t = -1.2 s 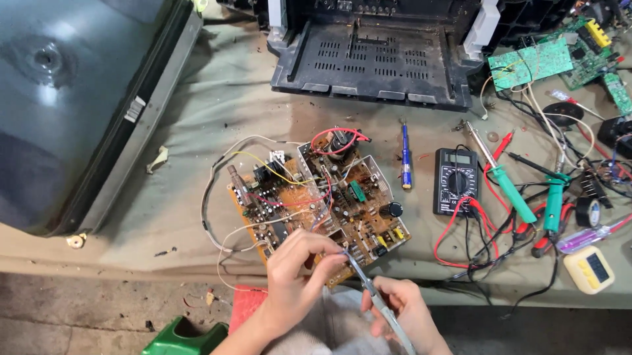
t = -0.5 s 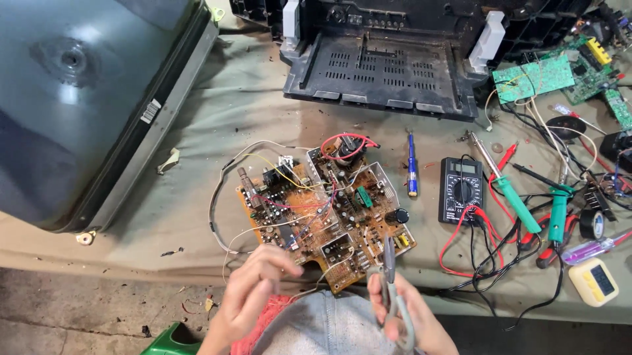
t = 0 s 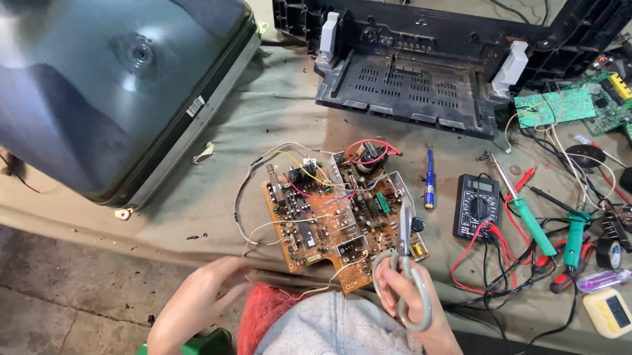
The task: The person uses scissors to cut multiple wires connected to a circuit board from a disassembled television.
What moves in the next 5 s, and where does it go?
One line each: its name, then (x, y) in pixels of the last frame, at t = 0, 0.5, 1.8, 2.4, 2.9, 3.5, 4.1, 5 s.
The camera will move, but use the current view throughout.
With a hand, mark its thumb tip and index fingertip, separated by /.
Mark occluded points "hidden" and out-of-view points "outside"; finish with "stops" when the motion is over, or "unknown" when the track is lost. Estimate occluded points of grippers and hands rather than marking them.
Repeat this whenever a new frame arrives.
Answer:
grey-handled metal scissors: (405, 261) (418, 263) (399, 267) (395, 286) (389, 284) (391, 278) (391, 280) (397, 274)
thin red wire: (318, 200) (325, 203) (381, 208) (381, 214) (371, 215) (365, 213) (366, 214) (360, 214)
left hand: (249, 285)/(257, 271) (325, 214)/(326, 205) (376, 217)/(390, 207) (380, 224)/(384, 222) (371, 226)/(374, 222) (367, 225)/(370, 223) (369, 228)/(369, 221) (362, 229)/(361, 235)
right hand: (380, 271)/(381, 283) (392, 267)/(393, 281) (389, 278)/(381, 277) (368, 290)/(391, 291) (372, 303)/(392, 296) (366, 306)/(401, 292) (363, 299)/(403, 292) (376, 290)/(416, 275)

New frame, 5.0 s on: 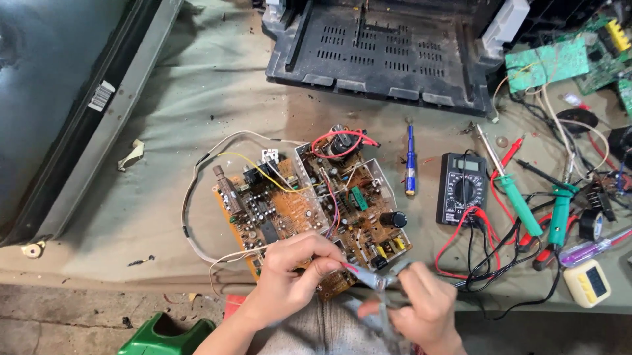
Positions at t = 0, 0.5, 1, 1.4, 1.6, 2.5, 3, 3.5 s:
grey-handled metal scissors: (382, 288) (380, 311) (373, 293) (373, 283) (371, 284) (389, 239) (396, 251) (371, 230)
thin red wire: (334, 237) (341, 234) (331, 232) (329, 231) (329, 232) (323, 225) (345, 231) (338, 224)
left hand: (338, 257)/(338, 261) (343, 265)/(338, 268) (334, 256)/(335, 252) (327, 251)/(332, 256) (330, 252)/(334, 257) (300, 220)/(314, 218) (339, 247)/(340, 264) (320, 229)/(329, 246)
right hand: (359, 311)/(403, 287) (409, 328)/(390, 345) (341, 314)/(388, 308) (342, 300)/(397, 287) (341, 308)/(389, 289) (372, 289)/(382, 235) (392, 262)/(400, 232) (373, 261)/(373, 246)

